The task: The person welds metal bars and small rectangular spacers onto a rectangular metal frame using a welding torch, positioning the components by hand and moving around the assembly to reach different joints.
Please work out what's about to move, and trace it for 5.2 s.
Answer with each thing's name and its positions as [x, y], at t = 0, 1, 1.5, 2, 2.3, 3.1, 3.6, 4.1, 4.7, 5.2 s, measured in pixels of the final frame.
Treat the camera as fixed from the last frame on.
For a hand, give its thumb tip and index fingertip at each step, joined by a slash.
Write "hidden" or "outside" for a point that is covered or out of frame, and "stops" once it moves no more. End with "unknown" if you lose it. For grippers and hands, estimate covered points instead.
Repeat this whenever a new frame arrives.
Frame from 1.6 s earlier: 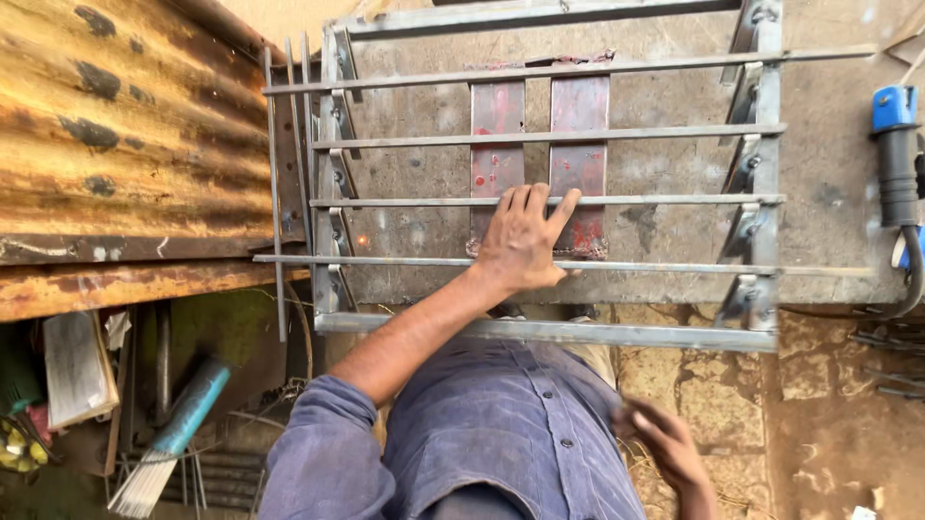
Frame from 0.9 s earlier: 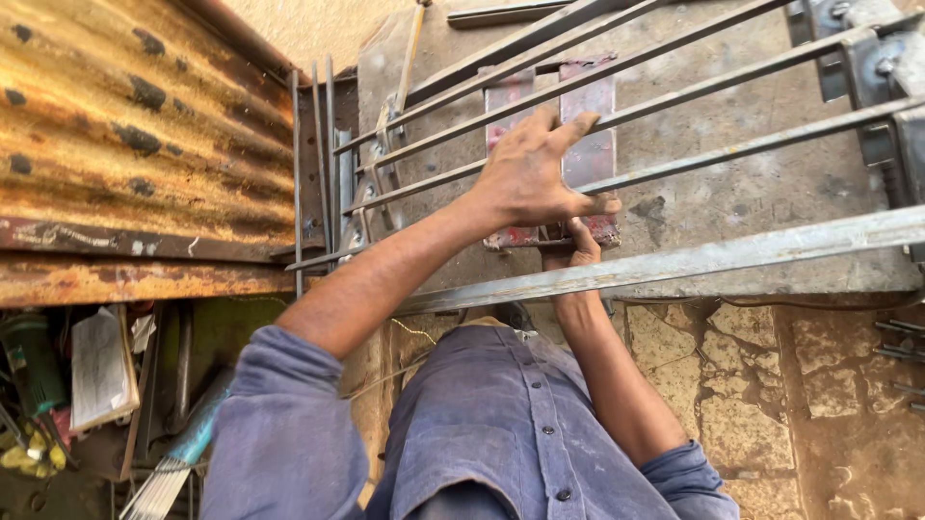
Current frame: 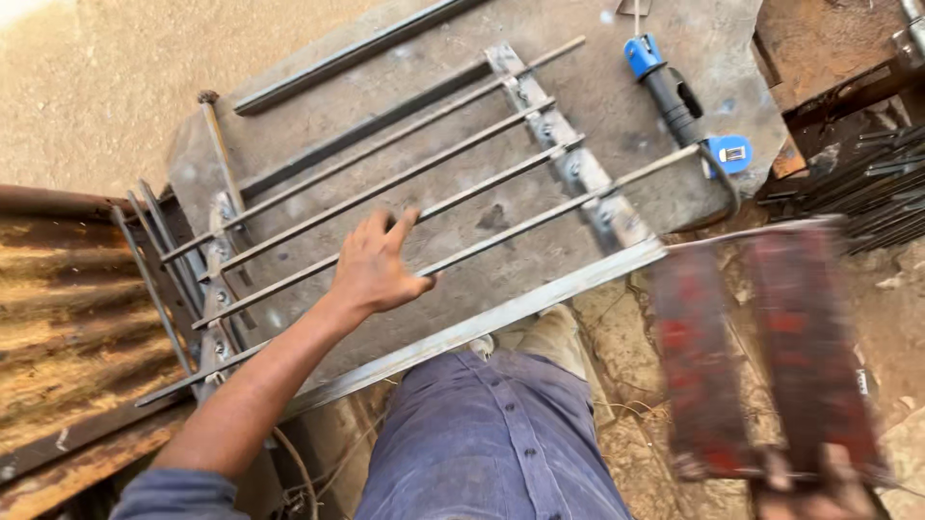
rectangular steel frame with bars: [412, 224] [385, 260] [411, 226] [415, 255] stops
red double-plate metal jig: [766, 354] outside hidden hidden hidden hidden hidden hidden hidden hidden
blue and black welding electrode holder with cable: [662, 90] [662, 90] [662, 90] [662, 90] [639, 106] [891, 249] [838, 233] [312, 339] outside [280, 516]
left hand: [434, 278]/[416, 210] [456, 331]/[439, 259] [458, 313]/[438, 240] [404, 256]/[354, 222] [387, 258]/[349, 224] [559, 307]/[543, 247] [637, 402]/[635, 392] [440, 498]/[439, 484] [404, 513]/[389, 519] [402, 501]/[397, 519]
right hand: [823, 438]/[807, 430] outside unknown

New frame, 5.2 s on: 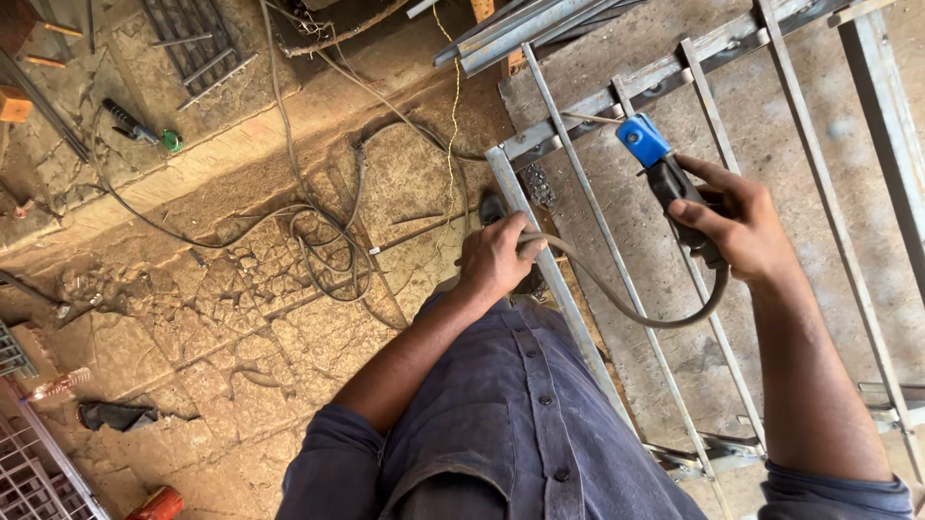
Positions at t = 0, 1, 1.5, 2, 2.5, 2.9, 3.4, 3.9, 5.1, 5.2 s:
blue and black welding electrode holder with cable: [669, 183] [658, 184] [668, 210] [683, 191] [653, 211] [656, 214] [651, 203] [638, 162] [659, 125] [706, 107]
left hand: [544, 244]/[527, 236] [575, 229]/[554, 227] [827, 64]/[831, 44] [570, 30]/[560, 23] [482, 251]/[476, 245] [503, 305]/[514, 286] [530, 338]/[532, 321] [510, 292]/[480, 281] [540, 230]/[516, 223] [545, 228]/[519, 222]
right hand: [677, 210]/[682, 162] [665, 217]/[673, 168] [662, 242]/[690, 183] [693, 234]/[703, 179] [664, 252]/[674, 196] [668, 257]/[673, 204] [663, 241]/[669, 188] [648, 177]/[640, 140] [669, 175]/[666, 105] [717, 158]/[719, 85]

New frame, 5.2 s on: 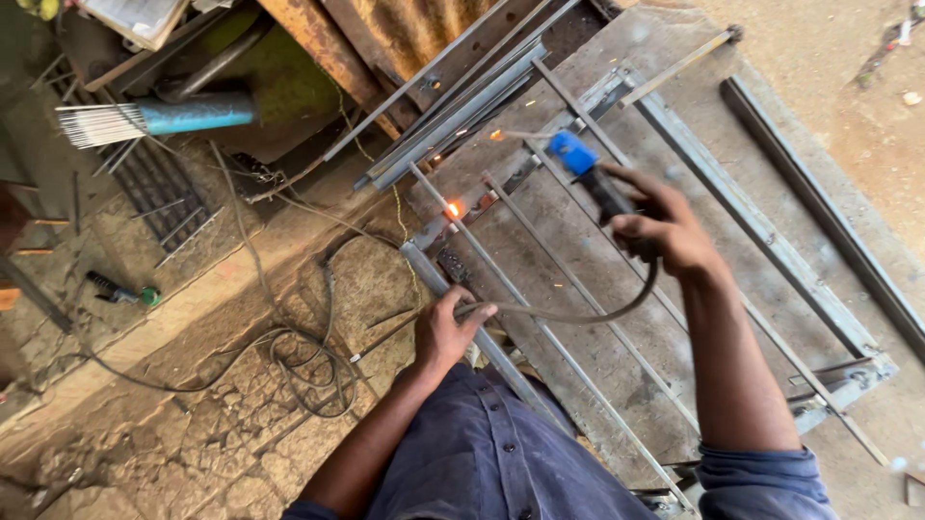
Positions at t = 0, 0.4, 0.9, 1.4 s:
blue and black welding electrode holder with cable: [598, 185] [615, 195] [610, 195] [591, 197]
left hand: [494, 308]/[470, 306] [500, 309]/[476, 310] [504, 312]/[478, 310] [495, 312]/[467, 286]
right hand: [618, 230]/[603, 170] [628, 227]/[625, 179] [625, 220]/[622, 187] [607, 225]/[602, 195]

